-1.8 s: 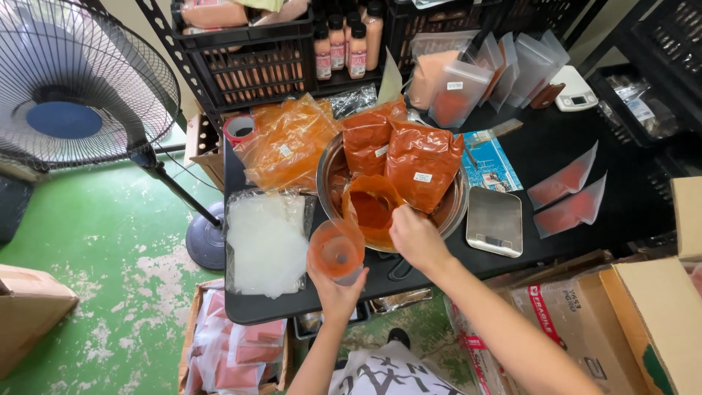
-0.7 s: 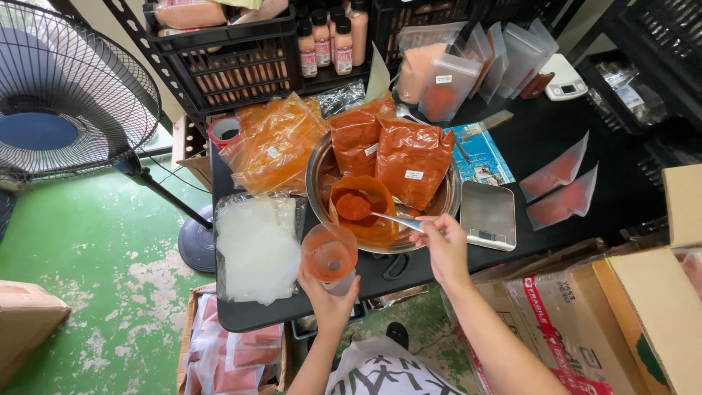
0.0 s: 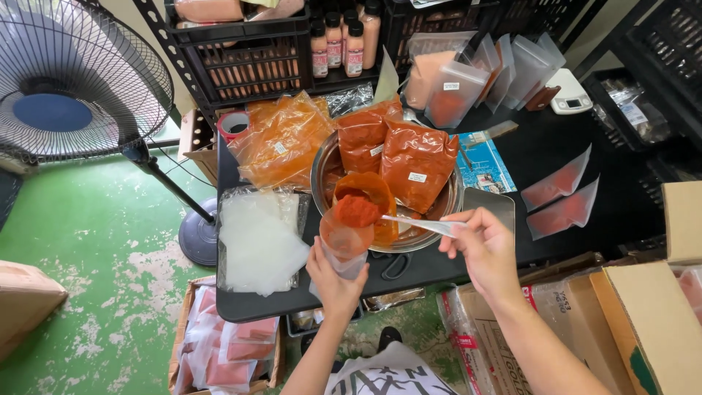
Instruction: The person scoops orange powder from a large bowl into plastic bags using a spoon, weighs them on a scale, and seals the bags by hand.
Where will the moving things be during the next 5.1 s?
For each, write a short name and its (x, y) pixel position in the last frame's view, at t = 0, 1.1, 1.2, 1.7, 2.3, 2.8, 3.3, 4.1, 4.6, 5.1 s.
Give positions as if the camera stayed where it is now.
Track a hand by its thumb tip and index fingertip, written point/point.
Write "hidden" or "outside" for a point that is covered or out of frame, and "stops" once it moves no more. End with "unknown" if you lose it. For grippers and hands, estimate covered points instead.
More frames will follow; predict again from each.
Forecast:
metal spoon: (404, 221) (389, 209) (380, 204) (371, 216) (397, 219) (395, 235) (381, 263) (372, 201) (388, 213) (386, 202)
translucent plastic funnel: (347, 232) (328, 248) (328, 251) (329, 257) (335, 252) (344, 237) (349, 242) (334, 249) stops
clear stand-up pouch: (342, 267) (337, 277) (336, 280) (336, 286) (340, 282) (344, 268) (347, 272) (339, 279) stops
left hand: (366, 265)/(314, 237) (357, 267)/(300, 241) (355, 270)/(300, 244) (355, 274)/(308, 249) (360, 271)/(313, 245) (365, 265)/(313, 234) (367, 268)/(318, 238) (359, 271)/(306, 242) stops
right hand: (453, 226)/(464, 239) (402, 219)/(399, 218) (389, 215)/(390, 218) (376, 217)/(380, 229) (439, 232)/(447, 243) (444, 246)/(458, 262) (416, 290)/(434, 305) (386, 220)/(382, 219) (390, 216)/(400, 225) (421, 207)/(428, 214)

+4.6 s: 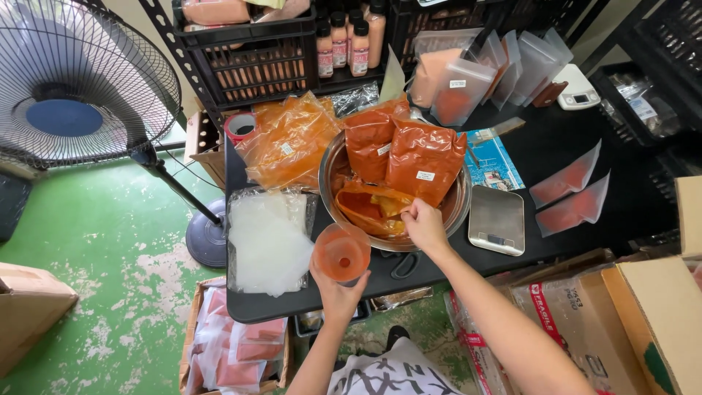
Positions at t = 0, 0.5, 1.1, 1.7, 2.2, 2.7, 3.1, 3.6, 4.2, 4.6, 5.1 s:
metal spoon: (397, 212) (395, 201) (413, 203) (402, 241) (393, 259) (382, 194) (378, 201) (399, 205) (425, 218) (412, 247) (374, 193)
translucent plastic funnel: (342, 252) (343, 250) (349, 245) (355, 242) (354, 246) (344, 253) (345, 256) (349, 248) (356, 242) (356, 243) (344, 255)
right hand: (399, 215)/(409, 224) (431, 205)/(438, 212) (457, 203)/(467, 209) (440, 252)/(447, 268) (438, 285)/(454, 301) (387, 198)/(387, 200) (387, 203)/(395, 211) (440, 211)/(450, 219) (487, 223)/(502, 234) (455, 279)/(465, 292) (386, 206)/(382, 205)

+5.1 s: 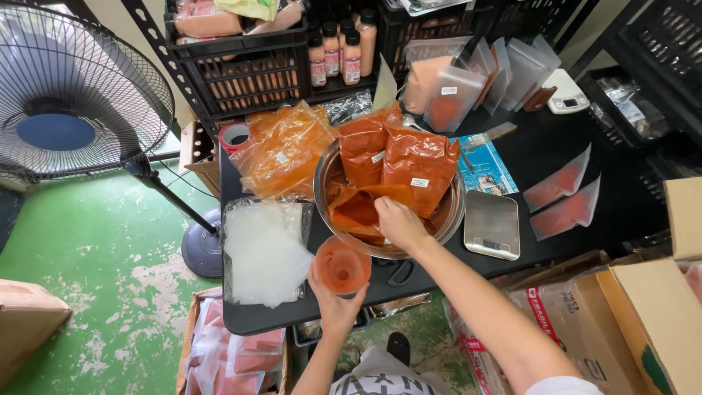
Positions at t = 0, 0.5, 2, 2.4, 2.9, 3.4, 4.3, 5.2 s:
metal spoon: (371, 201) (389, 213) (392, 209) (389, 213) (397, 211) (429, 207) (391, 279) (588, 222)
translucent plastic funnel: (342, 264) (342, 265) (347, 258) (341, 260) (342, 259) (350, 252) (359, 256) (501, 214)
clear stand-up pouch: (348, 295) (347, 295) (349, 287) (345, 290) (347, 289) (351, 281) (357, 285) (478, 243)
open orange powder bag: (363, 213) (374, 214) (375, 215) (367, 215) (377, 212) stops
left hand: (367, 282)/(321, 256) (368, 282)/(322, 255) (370, 280)/(320, 252) (367, 280)/(322, 253) (369, 278)/(324, 250) (372, 276)/(322, 247) (371, 281)/(332, 249) (502, 251)/(484, 200)
right hand: (383, 213)/(379, 213) (404, 213)/(409, 225) (406, 215)/(400, 217) (396, 216)/(402, 221) (438, 208)/(450, 214) (477, 210)/(494, 216) (436, 308)/(449, 318) (631, 250)/(636, 272)

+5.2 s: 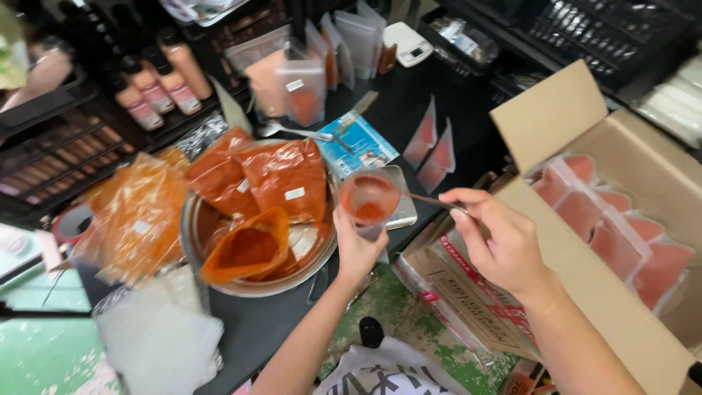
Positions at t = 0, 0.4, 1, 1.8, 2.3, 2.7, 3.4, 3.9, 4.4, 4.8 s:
metal spoon: (415, 197) (438, 146) (424, 133) (335, 214) (290, 241) (308, 243) (336, 245) (352, 239) (366, 233) (419, 180)
translucent plastic funnel: (370, 199) (391, 147) (384, 132) (392, 142) stops
clear stand-up pouch: (370, 228) (387, 176) (384, 172) (378, 179) stops
open orange powder bag: (248, 247) (248, 247) (248, 247) (242, 248) (257, 244) (264, 241) (281, 248) (278, 242) (281, 231) (266, 231)
left hand: (384, 232)/(349, 192) (408, 176)/(363, 137) (395, 158)/(351, 102) (243, 234)/(224, 218) (250, 228)/(245, 224) (319, 231)/(317, 220) (306, 228)/(300, 220) (299, 212)/(289, 211) (304, 200)/(291, 202) (247, 186)/(248, 192)
right hand: (455, 212)/(467, 230) (471, 159)/(471, 173) (449, 141)/(454, 158) (385, 203)/(394, 213) (295, 245)/(298, 248) (336, 247)/(340, 250) (361, 245)/(369, 250) (389, 236)/(394, 241) (423, 234)/(429, 243) (491, 192)/(508, 204)

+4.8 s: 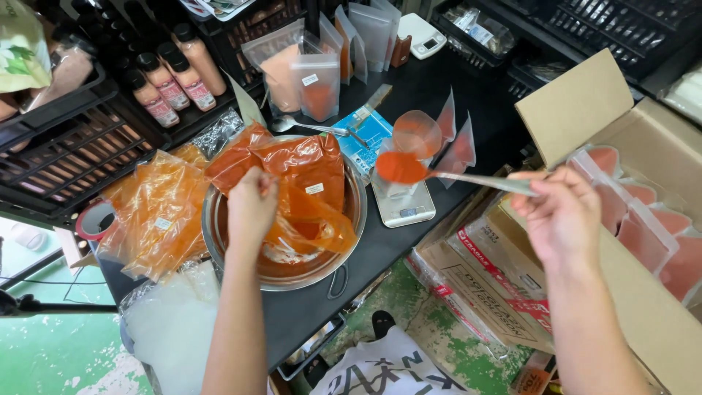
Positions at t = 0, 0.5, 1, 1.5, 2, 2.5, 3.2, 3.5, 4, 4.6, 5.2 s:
metal spoon: (452, 176) (453, 147) (464, 145) (470, 145) (456, 152) (454, 142) (470, 133) (508, 121) (306, 260) (385, 234) (371, 244)
open orange powder bag: (305, 228) (269, 227) (278, 255) (278, 255) (278, 255) (278, 255) (278, 255) (278, 255) (256, 261) (306, 249) (304, 247)
left hand: (273, 182)/(274, 189) (240, 204)/(225, 199) (239, 200)/(210, 183) (316, 183)/(318, 170) (411, 161)/(405, 157) (410, 149)/(400, 148) (410, 152)/(402, 150) (400, 166)/(395, 138) (215, 243)/(199, 243) (365, 234)/(362, 226) (299, 235)/(290, 241)
right hand: (529, 187)/(549, 199) (497, 151)/(503, 161) (512, 151)/(517, 163) (523, 158)/(528, 168) (482, 168)/(479, 177) (474, 148)/(476, 160) (507, 140)/(498, 139) (597, 140)/(616, 148) (360, 234)/(344, 241) (366, 245)/(362, 247) (430, 245)/(415, 238)

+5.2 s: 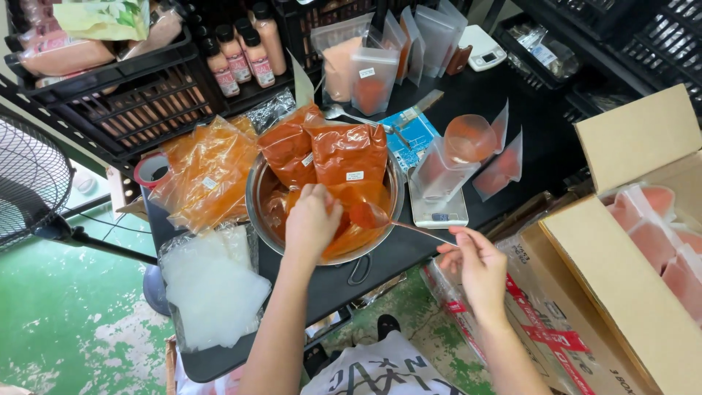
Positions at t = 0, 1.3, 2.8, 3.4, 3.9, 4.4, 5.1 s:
metal spoon: (406, 227) (534, 126) (538, 121) (395, 173) (322, 235) (448, 180) (562, 128)
translucent plastic funnel: (469, 139) (484, 122) (473, 117) (264, 137) (269, 194) (286, 149) (286, 149)
open orange powder bag: (342, 217) (304, 219) stops
left hand: (338, 207)/(328, 211) (473, 147)/(460, 141) (472, 141)/(456, 136) (268, 166)/(256, 164) (273, 213)/(262, 213) (355, 167)/(349, 179) (451, 153)/(445, 162)
right hand: (464, 238)/(450, 230) (598, 131)/(583, 123) (627, 138)/(613, 131) (482, 158)/(468, 151) (339, 243)/(327, 237) (530, 200)/(517, 188) (638, 96)/(608, 111)

